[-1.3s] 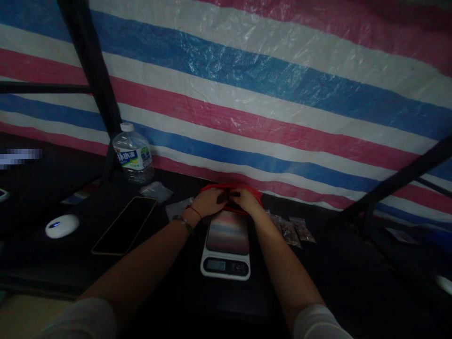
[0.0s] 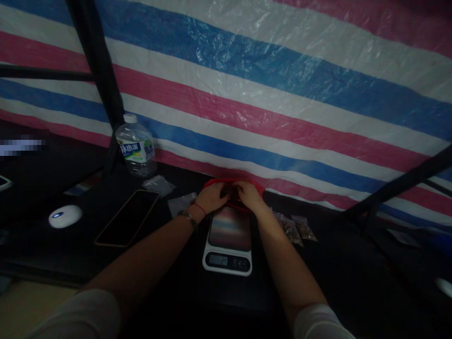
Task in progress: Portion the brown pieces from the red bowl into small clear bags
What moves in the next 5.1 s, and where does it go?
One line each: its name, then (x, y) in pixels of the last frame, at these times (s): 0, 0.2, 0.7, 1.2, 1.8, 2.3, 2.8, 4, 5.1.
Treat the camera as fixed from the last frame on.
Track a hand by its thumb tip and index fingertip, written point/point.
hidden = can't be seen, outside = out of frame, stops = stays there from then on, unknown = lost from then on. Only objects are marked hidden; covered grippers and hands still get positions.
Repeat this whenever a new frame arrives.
right hand: (239, 189)/(230, 187) (227, 200)/(222, 195) (227, 202)/(224, 195) (235, 194)/(229, 193) (229, 192)/(225, 185) (234, 203)/(233, 198) (239, 197)/(234, 196) (233, 197)/(228, 193) (234, 187)/(230, 184)

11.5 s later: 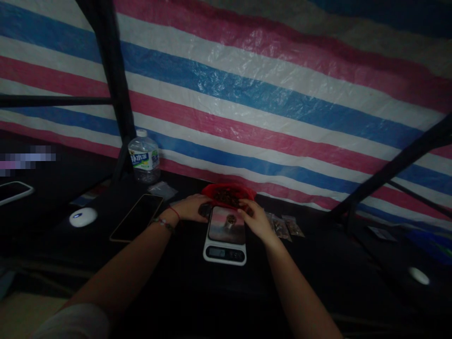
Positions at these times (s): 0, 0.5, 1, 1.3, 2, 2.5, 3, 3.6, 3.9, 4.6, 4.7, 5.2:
small clear measuring cup: (230, 221) (230, 221) (230, 221) (230, 221) (235, 200) (236, 198) (235, 200) (234, 198) (234, 208) (232, 215) stops
small clear zip bag with brown pieces: (205, 210) (204, 209) (202, 196) stops
left hand: (207, 222)/(217, 204) (206, 219)/(214, 204) (209, 198)/(208, 190) (206, 189)/(209, 185) stops
right hand: (239, 210)/(238, 201) (247, 210)/(243, 208) (247, 211)/(243, 209) (243, 213)/(240, 208) (231, 204)/(234, 193) (231, 201)/(232, 195) (230, 201)/(231, 197) (231, 202)/(233, 195) (233, 213)/(235, 201) (232, 221)/(232, 210) (232, 221)/(232, 206) (231, 220)/(231, 213)

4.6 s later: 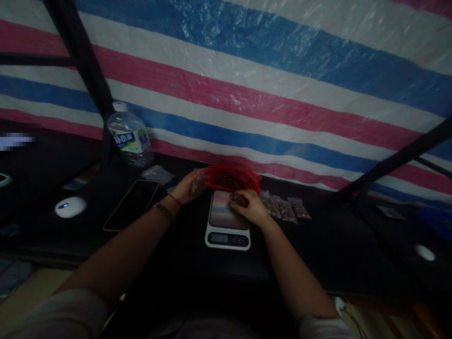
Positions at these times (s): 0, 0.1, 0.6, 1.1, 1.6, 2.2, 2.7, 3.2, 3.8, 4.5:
small clear measuring cup: (234, 200) (234, 200) (233, 201) (233, 201) (232, 201) (232, 202) (232, 202) (232, 202) (233, 202) (218, 182)
small clear zip bag with brown pieces: (198, 183) (199, 183) (198, 183) (199, 182) (198, 182) (199, 184) (199, 183) (204, 180) (208, 187) (212, 184)
left hand: (202, 171)/(210, 169) (202, 171)/(210, 169) (202, 171)/(209, 169) (203, 172)/(210, 169) (204, 172)/(211, 169) (208, 175)/(211, 174) (203, 173)/(204, 173) (213, 186)/(211, 179) (216, 196)/(215, 188) (218, 194)/(216, 183)
right hand: (234, 205)/(234, 194) (234, 206)/(234, 190) (234, 205)/(234, 197) (234, 205)/(234, 200) (234, 205)/(233, 196) (249, 192)/(244, 189) (251, 190)/(245, 189) (241, 199)/(239, 188) (234, 207)/(234, 196) (215, 188)/(214, 176)

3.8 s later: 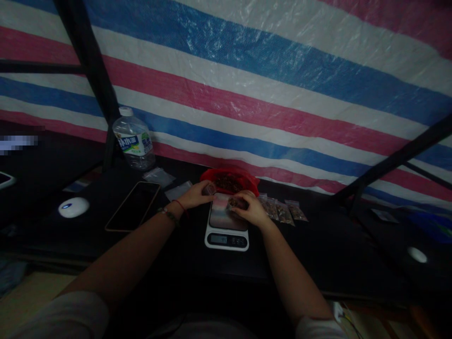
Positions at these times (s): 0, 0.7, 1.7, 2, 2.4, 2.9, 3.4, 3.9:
small clear measuring cup: (232, 203) (219, 184) (229, 206) stops
small clear zip bag with brown pieces: (208, 189) (208, 186) (197, 190) (197, 194) (210, 178) (209, 184) stops
left hand: (216, 198)/(215, 190) (218, 196)/(216, 185) (198, 177)/(214, 181) (199, 178)/(211, 188) (211, 184)/(211, 179) (208, 179)/(207, 178) stops
right hand: (233, 209)/(233, 198) (215, 190)/(214, 178) (229, 199)/(227, 182) (210, 186)/(207, 186) (220, 175)/(219, 170) (219, 178)/(217, 180) stops

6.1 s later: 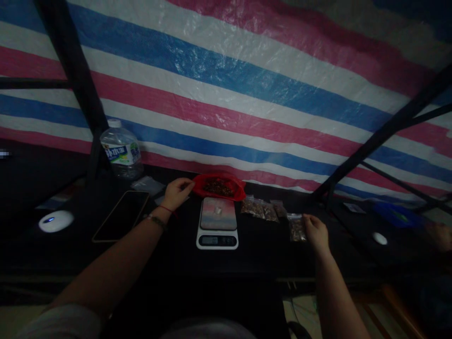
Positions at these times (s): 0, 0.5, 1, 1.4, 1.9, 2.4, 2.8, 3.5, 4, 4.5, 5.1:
small empty clear zip bag: hidden hidden (179, 197) (178, 196) (196, 188) (203, 180) (210, 187) (204, 190) (206, 187) (204, 185) (205, 199)
right hand: (302, 215)/(300, 218) (285, 201)/(284, 197) (240, 195)/(237, 191) (222, 190)/(218, 188) (206, 191)/(204, 195) (210, 190)/(210, 192) (208, 194)/(208, 197) (207, 195)/(209, 198) (213, 193)/(214, 197) (208, 194)/(206, 197) (207, 198)/(203, 199)

